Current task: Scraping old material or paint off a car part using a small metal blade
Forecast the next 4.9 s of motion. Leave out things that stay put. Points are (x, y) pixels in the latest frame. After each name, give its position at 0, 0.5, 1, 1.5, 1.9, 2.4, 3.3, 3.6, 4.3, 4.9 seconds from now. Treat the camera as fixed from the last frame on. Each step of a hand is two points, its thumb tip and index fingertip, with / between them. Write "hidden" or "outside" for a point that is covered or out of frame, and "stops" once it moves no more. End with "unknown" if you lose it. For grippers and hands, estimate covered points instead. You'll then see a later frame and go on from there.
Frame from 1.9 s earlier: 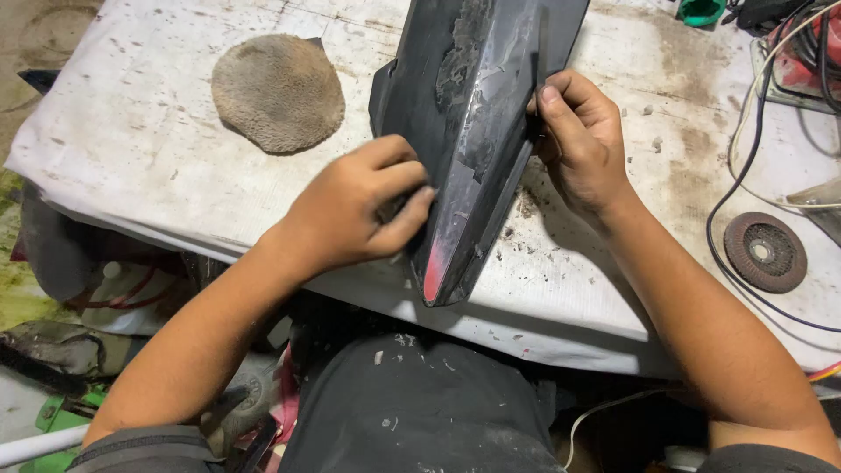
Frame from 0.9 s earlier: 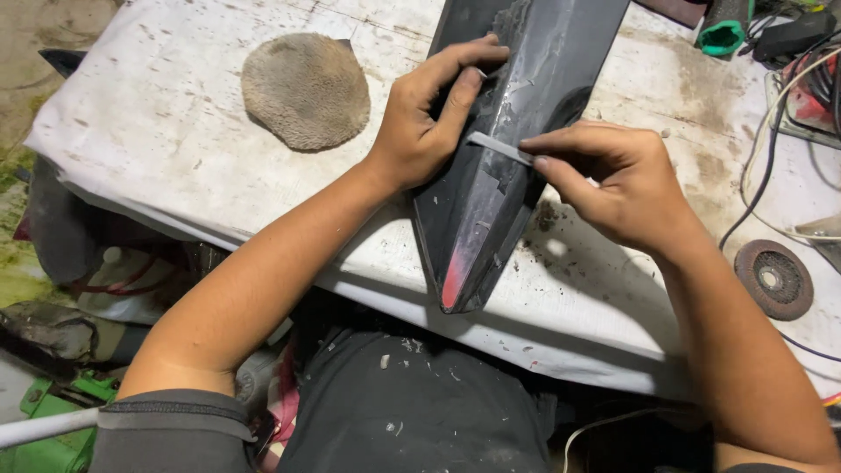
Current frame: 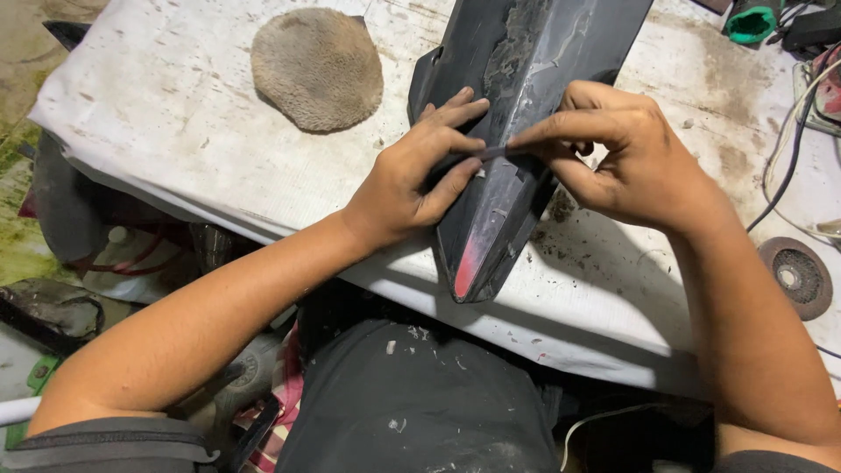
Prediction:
left hand: (474, 166)/(481, 155) (473, 157)/(489, 141) (473, 167)/(484, 163) (469, 164)/(480, 155) (470, 164)/(488, 138) (485, 197)/(490, 148) (485, 195)/(493, 127) (483, 197)/(494, 150) (484, 195)/(492, 139) (483, 198)/(492, 160)
right hand: (546, 148)/(513, 142) (540, 142)/(512, 139) (538, 152)/(511, 150) (531, 148)/(507, 142) (546, 140)/(512, 136) (535, 153)/(509, 145) (542, 146)/(518, 140) (541, 155)/(517, 157) (544, 151)/(520, 145) (551, 172)/(517, 171)

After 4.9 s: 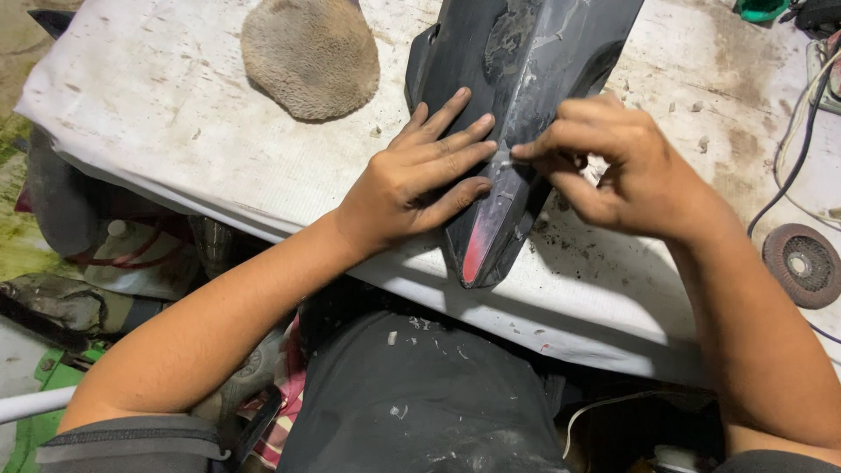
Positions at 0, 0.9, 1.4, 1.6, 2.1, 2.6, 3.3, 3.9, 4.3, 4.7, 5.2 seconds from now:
small metal blade: (506, 155) (520, 147) (515, 150) (553, 109) (531, 109) (518, 140) (534, 97) (522, 99) (517, 104) (512, 123) (504, 149)
left hand: (484, 189)/(493, 149) (480, 186)/(508, 124) (484, 179)/(500, 131) (484, 184)/(487, 104) (484, 187)/(474, 90) (484, 184)/(483, 96) (483, 186)/(480, 97) (488, 186)/(476, 93) (488, 189)/(469, 81) stops
right hand: (554, 161)/(518, 160) (546, 170)/(524, 147) (551, 174)/(522, 153) (573, 133)/(554, 109) (564, 132)/(539, 113) (568, 162)/(529, 139) (565, 119)/(552, 105) (551, 113)/(537, 103) (555, 121)/(534, 109) (548, 141)/(528, 128) (548, 164)/(519, 151)

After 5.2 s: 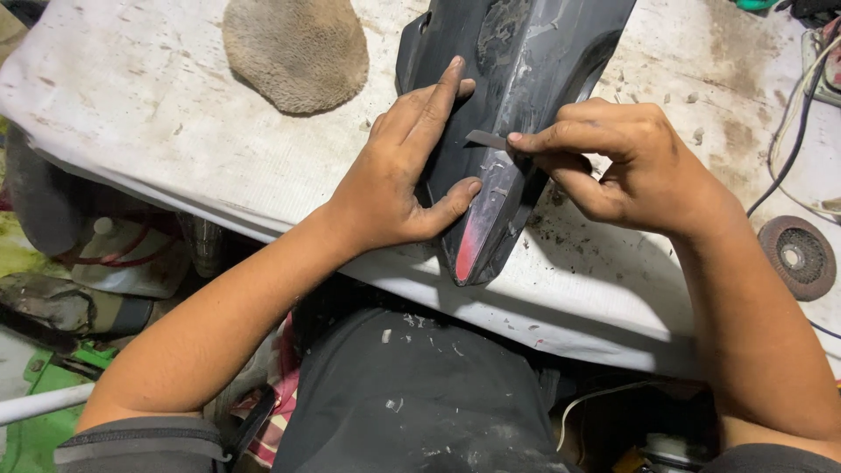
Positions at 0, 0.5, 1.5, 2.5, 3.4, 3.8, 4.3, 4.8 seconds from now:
small metal blade: (497, 142) (508, 90) (512, 75) (486, 136) (484, 144) (485, 117) (491, 122) (491, 131)
left hand: (480, 184)/(455, 68) (478, 186)/(452, 71) (481, 186)/(450, 68) (479, 184)/(432, 53) (481, 183)/(445, 59) (479, 182)/(463, 71) (478, 179)/(477, 95) (478, 180)/(481, 113)
right hand: (542, 157)/(512, 144) (538, 105)/(522, 98) (546, 96)/(527, 87) (539, 150)/(498, 135) (536, 154)/(500, 142) (521, 125)/(497, 116) (520, 131)/(497, 116) (528, 138)/(499, 129)

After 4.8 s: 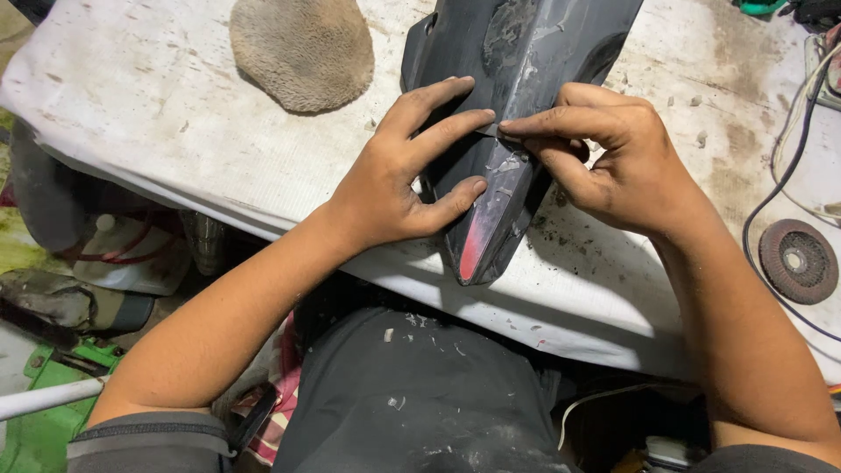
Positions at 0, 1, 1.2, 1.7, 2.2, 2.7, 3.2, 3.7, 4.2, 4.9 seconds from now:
black plastic body panel with red tip: (514, 102) (525, 92) (522, 93) (522, 96) (519, 97) (519, 96) (527, 94) (550, 92) (549, 92) (539, 98)
small metal blade: (497, 131) hidden hidden hidden hidden hidden (629, 85) (627, 79) (564, 107) (552, 114)
left hand: (483, 179)/(487, 113) (496, 178)/(513, 122) (514, 139)/(513, 125) (503, 141)/(498, 127) (481, 148)/(498, 130) (490, 190)/(488, 178) (521, 193)/(513, 82) (550, 216)/(538, 79) (539, 85)/(541, 21) (527, 36)/(537, 14)
right hand: (534, 139)/(505, 129) (646, 23)/outside (642, 21)/outside (641, 19)/outside (642, 13)/outside (646, 10)/outside (650, 26)/(664, 8) (657, 111)/(634, 83) (575, 139)/(566, 83) (569, 145)/(555, 96)

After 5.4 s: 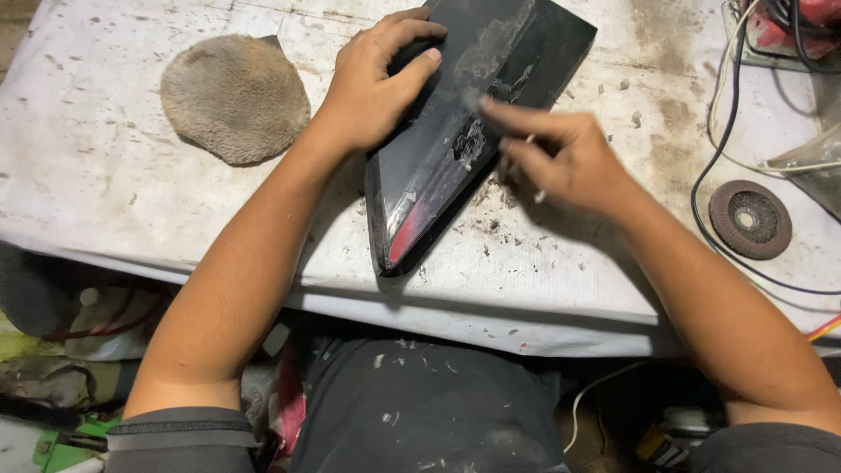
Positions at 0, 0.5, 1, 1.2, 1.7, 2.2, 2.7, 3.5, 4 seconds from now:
black plastic body panel with red tip: (470, 110) (469, 112) (462, 112) (459, 119) (453, 126) (454, 127) (453, 129) (454, 142) (456, 141)
small metal blade: (484, 117) (493, 109) (476, 139) (465, 146) (448, 171) (440, 181) (453, 161) (459, 174) (438, 201)
left hand: (435, 55)/(445, 33) (437, 56)/(446, 34) (449, 65)/(442, 21) (439, 48)/(438, 22) (426, 43)/(431, 38) (420, 41)/(430, 39) (449, 286)/(392, 153) (424, 312)/(396, 195) (420, 307)/(390, 191)
right hand: (497, 152)/(466, 117) (505, 138)/(493, 93) (495, 164)/(474, 124) (485, 175)/(465, 135) (473, 196)/(448, 156) (463, 206)/(437, 167) (480, 182)/(454, 147) (479, 204)/(454, 152) (471, 224)/(441, 192)

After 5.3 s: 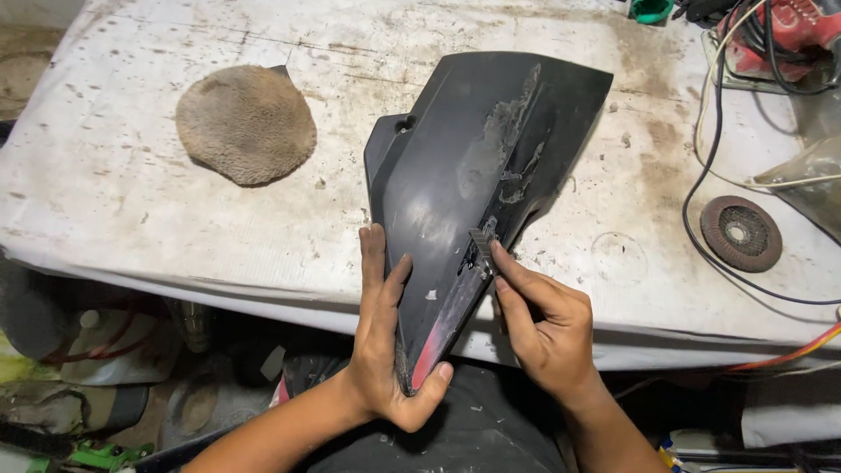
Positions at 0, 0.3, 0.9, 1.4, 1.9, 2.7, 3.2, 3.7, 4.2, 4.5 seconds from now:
small metal blade: (485, 252) (476, 257) (488, 254) (483, 260) (486, 251) (481, 254) (466, 262) (527, 216) (462, 224) (459, 228)
left hand: (445, 364)/(401, 264) (443, 363)/(402, 261) (450, 359)/(402, 258) (449, 358)/(404, 257) (443, 334)/(426, 242) (505, 121)/(497, 71) (499, 119)/(491, 69) (468, 116)/(458, 56) (487, 112)/(477, 61) (482, 112)/(474, 59)
right hand: (500, 286)/(500, 250) (493, 292)/(489, 255) (502, 290)/(500, 248) (497, 297)/(492, 268) (500, 286)/(492, 257) (492, 290)/(486, 259) (480, 292)/(472, 262) (538, 212)/(527, 210) (499, 228)/(473, 216) (503, 241)/(465, 223)

